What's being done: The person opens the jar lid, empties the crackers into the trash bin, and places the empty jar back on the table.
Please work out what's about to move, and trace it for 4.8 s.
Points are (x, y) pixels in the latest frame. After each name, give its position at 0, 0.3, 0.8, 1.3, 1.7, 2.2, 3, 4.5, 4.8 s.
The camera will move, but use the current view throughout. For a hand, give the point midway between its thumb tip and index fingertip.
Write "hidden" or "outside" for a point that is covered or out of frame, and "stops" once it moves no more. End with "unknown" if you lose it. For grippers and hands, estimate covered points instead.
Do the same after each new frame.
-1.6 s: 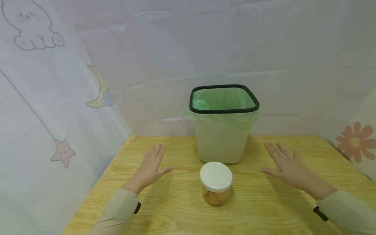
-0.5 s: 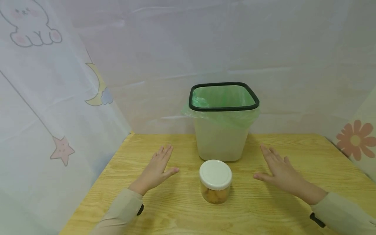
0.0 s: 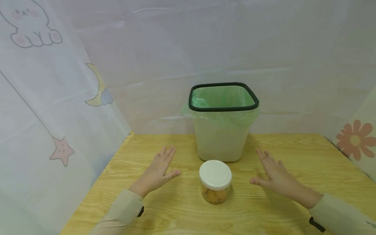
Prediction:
left hand: (181, 161) (182, 163) (185, 165) (188, 167) (191, 167) (195, 168) unknown
right hand: (258, 164) (254, 168) (251, 170) (249, 174) (244, 176) (240, 178) (236, 180) (228, 182) (226, 182)

